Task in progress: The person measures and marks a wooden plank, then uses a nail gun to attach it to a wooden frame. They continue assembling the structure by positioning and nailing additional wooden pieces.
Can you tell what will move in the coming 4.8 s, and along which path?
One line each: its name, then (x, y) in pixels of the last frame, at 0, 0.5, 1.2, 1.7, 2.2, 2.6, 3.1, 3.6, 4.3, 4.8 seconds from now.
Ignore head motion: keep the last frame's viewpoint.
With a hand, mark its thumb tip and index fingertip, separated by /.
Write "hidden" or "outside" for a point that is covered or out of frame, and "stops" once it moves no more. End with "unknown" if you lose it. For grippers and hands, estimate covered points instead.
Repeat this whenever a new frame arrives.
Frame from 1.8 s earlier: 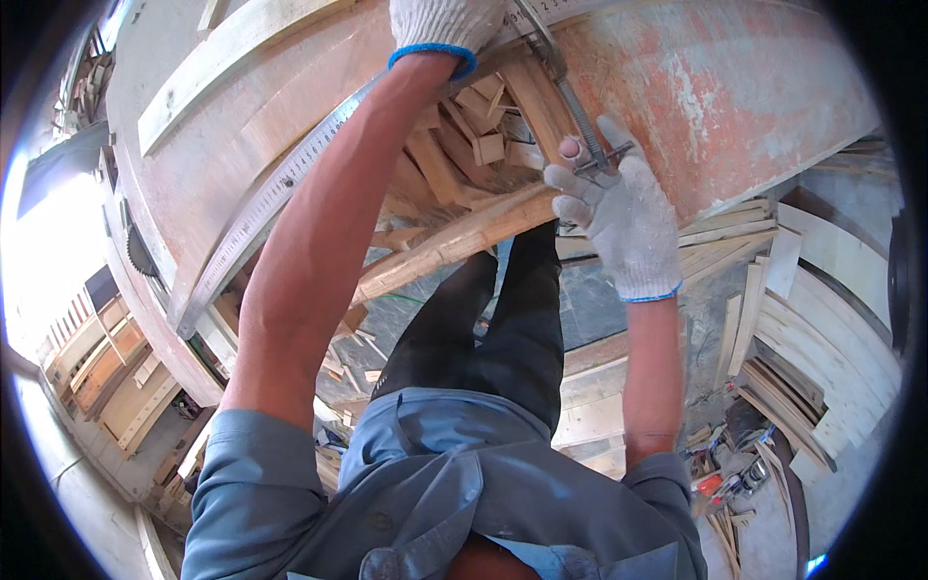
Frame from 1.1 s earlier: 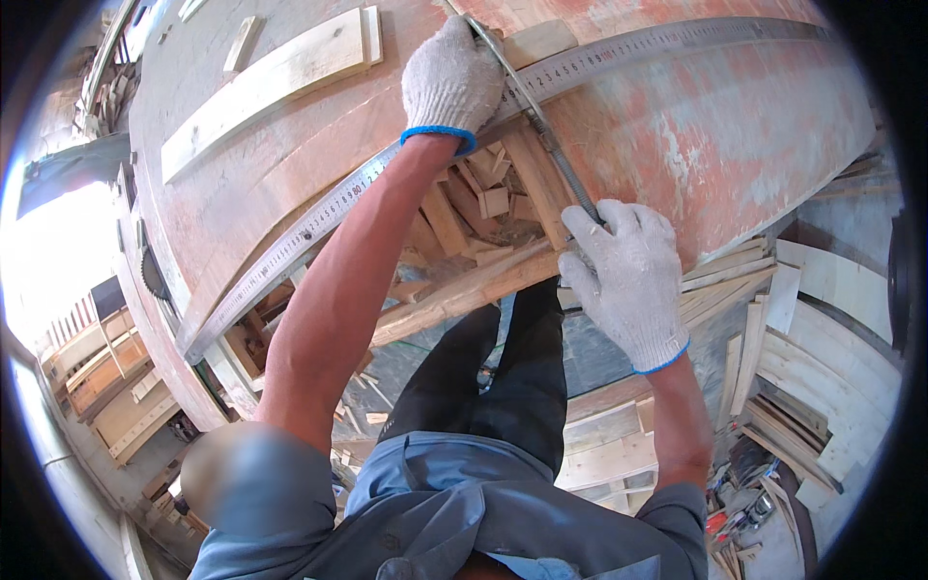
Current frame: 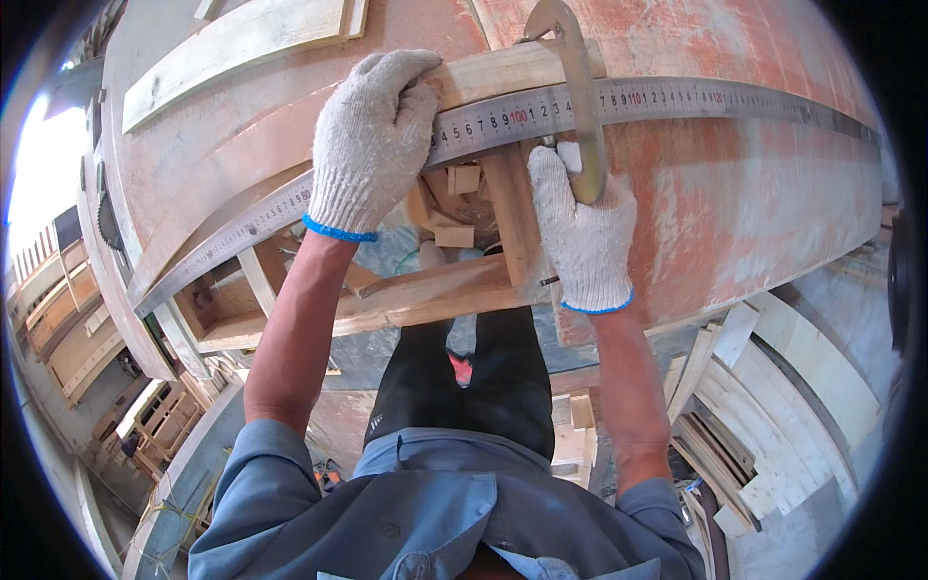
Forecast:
metal C-clamp: (581, 99) (691, 107) (688, 109) (695, 107) (695, 108) (707, 105) stops
short wooden block: (510, 70) (583, 63) (584, 63) (594, 60) (594, 61) (599, 60) stops
left hand: (427, 82)/(431, 64) (494, 61)/(505, 44) (477, 69)/(503, 49) (480, 73)/(514, 44) (481, 78)/(514, 43) (487, 75)/(514, 37) (495, 74)/(507, 30) (492, 73)/(507, 32) (494, 79)/(513, 34) (494, 82)/(517, 36)
right hand: (538, 156)/(541, 162) (624, 149)/(626, 144) (624, 147)/(624, 146) (631, 146)/(634, 145) (635, 147)/(635, 148) stops

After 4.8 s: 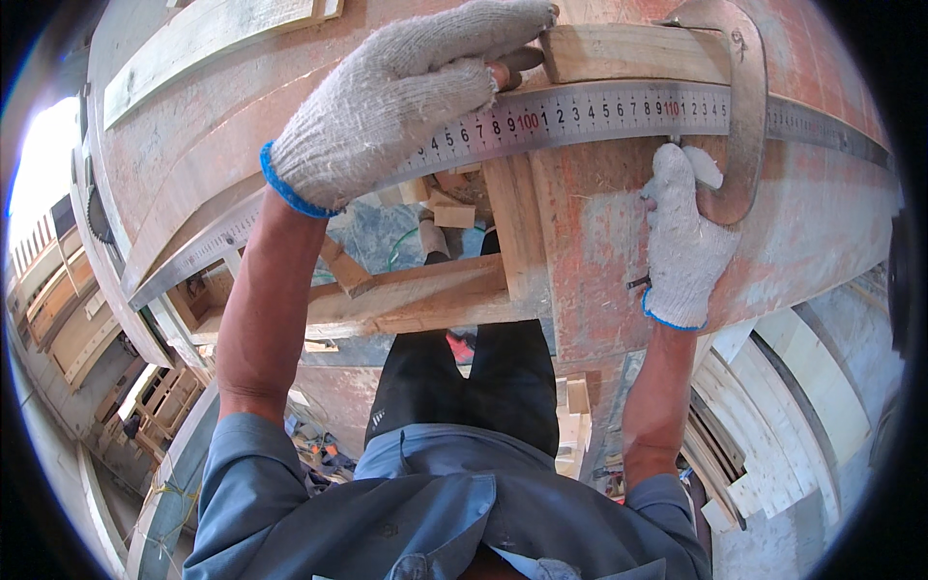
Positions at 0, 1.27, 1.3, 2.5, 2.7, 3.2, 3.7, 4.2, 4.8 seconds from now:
metal C-clamp: (747, 119) (699, 107) (693, 103) (660, 130) (661, 133) (663, 130) (668, 136) stops
short wooden block: (638, 54) (695, 50) (702, 52) (667, 26) (670, 25) (660, 26) hidden hidden hidden
left hand: (501, 75)/(533, 15) (662, 22)/outside (674, 19)/outside outside outside outside outside outside outside
right hand: (665, 153)/(662, 155) (650, 141)/(647, 151) (647, 141)/(646, 151) (674, 268)/(667, 229) (694, 267)/(671, 237) (661, 267)/(661, 227) (673, 276)/(687, 249) (693, 269)/(700, 244) (666, 271)/(679, 246)

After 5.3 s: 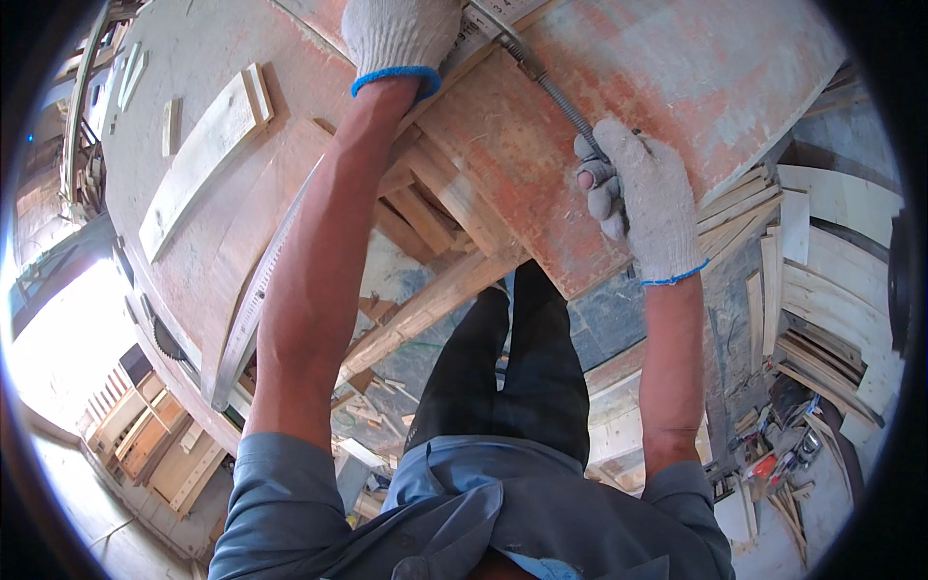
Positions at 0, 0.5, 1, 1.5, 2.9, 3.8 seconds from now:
right hand: (602, 121)/(587, 151) (607, 114)/(589, 155) (604, 115)/(584, 159) (633, 120)/(617, 112) (618, 97)/(586, 110) (623, 100)/(592, 133)

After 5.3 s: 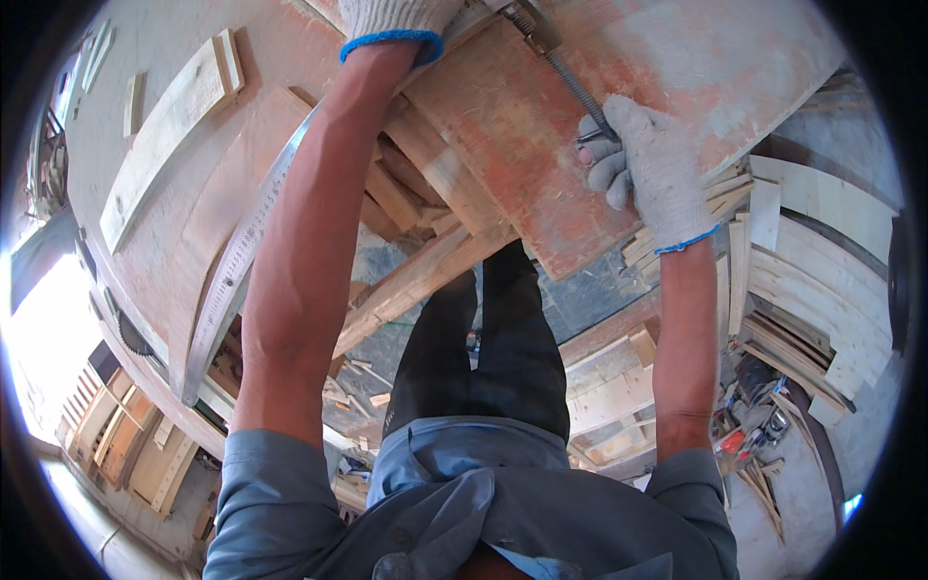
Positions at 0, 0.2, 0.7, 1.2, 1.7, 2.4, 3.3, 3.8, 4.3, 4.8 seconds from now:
metal C-clamp: (539, 35) (538, 34) (535, 32) (540, 41) (538, 33) (533, 34) (527, 25) (516, 4) (521, 3) (512, 12)
right hand: (612, 98)/(594, 132) (610, 95)/(593, 132) (629, 127)/(623, 103) (579, 155)/(579, 119) (559, 142)/(580, 135) (571, 149)/(575, 109) (600, 103)/(567, 139) (597, 108)/(565, 153) (593, 112)/(561, 157) (621, 112)/(587, 145)

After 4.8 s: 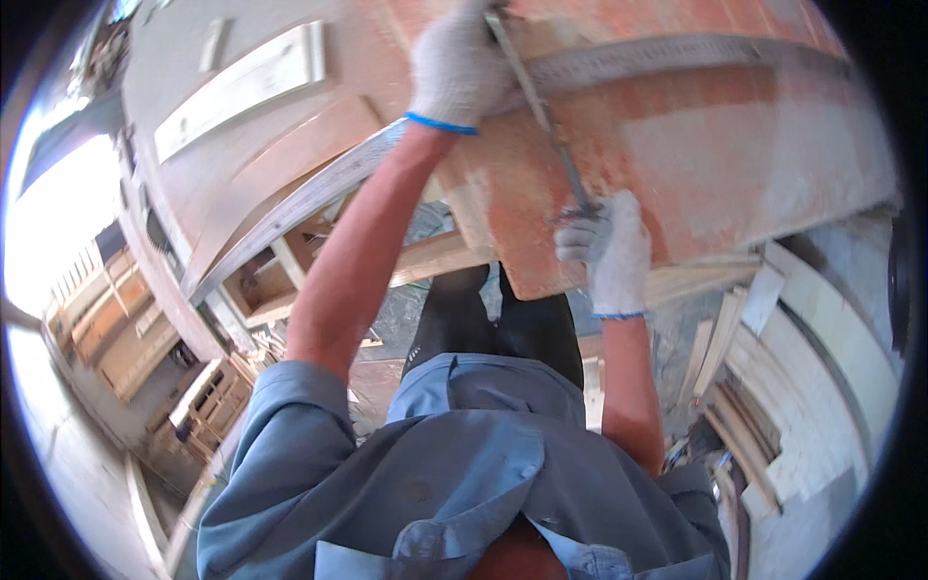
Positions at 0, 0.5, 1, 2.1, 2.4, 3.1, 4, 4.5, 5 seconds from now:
metal C-clamp: (542, 116) (520, 96) stops
short wooden block: (534, 38) (501, 55) stops
long thin curved plywood strip: (267, 177) (267, 177) (212, 220) (253, 197) (242, 204) (226, 217) (230, 209) (238, 201) (235, 200)
left hand: (517, 29)/(504, 4) (316, 129)/(295, 108) (254, 195)/(242, 189) (236, 195)/(241, 200) (230, 190)/(235, 196) (233, 198)/(236, 202) (260, 322)/(260, 315) (283, 299)/(292, 283) (287, 315)/(289, 311)
right hand: (623, 189)/(587, 205) (643, 218)/(618, 239) (299, 141)/(299, 115) (356, 72)/(376, 73) (374, 48)/(407, 43) (285, 184)/(280, 158) (331, 186)/(283, 160) (335, 167)/(290, 143) (335, 178)/(288, 151)

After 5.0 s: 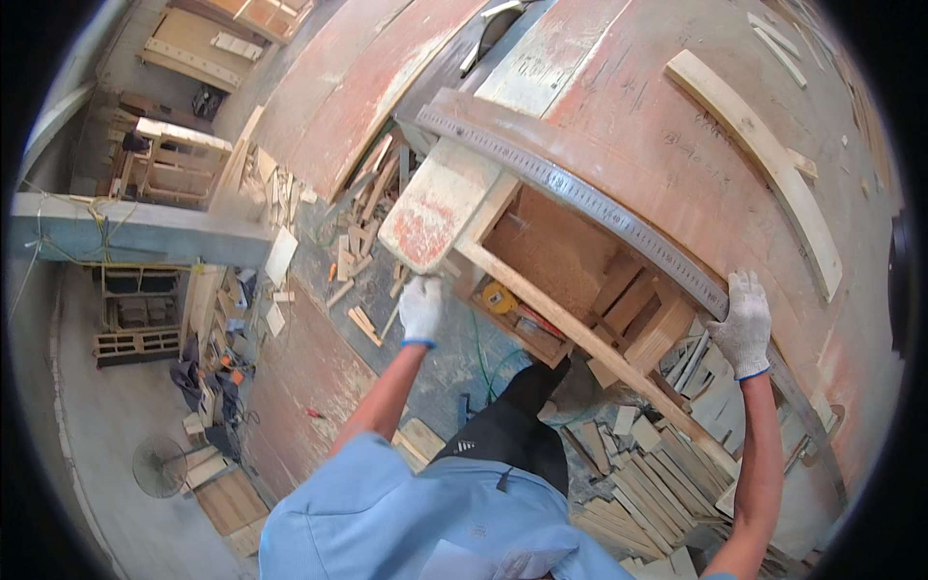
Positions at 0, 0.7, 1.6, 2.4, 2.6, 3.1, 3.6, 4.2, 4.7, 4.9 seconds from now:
long thin curved plywood strip: (652, 196) (643, 194) (680, 133) (662, 167) (658, 190) (749, 241) (688, 422) (602, 573) (532, 564) (514, 541)
left hand: (441, 276)/(441, 274) (601, 174)/(594, 173) (634, 106)/(623, 109) (630, 138)/(617, 144) (601, 166)/(590, 170) (619, 241)/(620, 236) (542, 391)/(539, 381) (448, 307)/(448, 280) (442, 284)/(450, 253) (440, 277)/(447, 248)
right hand: (710, 316)/(732, 268) (705, 318)/(727, 268) (741, 236)/(754, 198) (768, 230)/(779, 222) (750, 244)/(760, 245) (812, 242)/(812, 274) (671, 540)/(661, 541) (537, 569)/(533, 562) (470, 560)/(459, 551) (454, 549)/(445, 536)

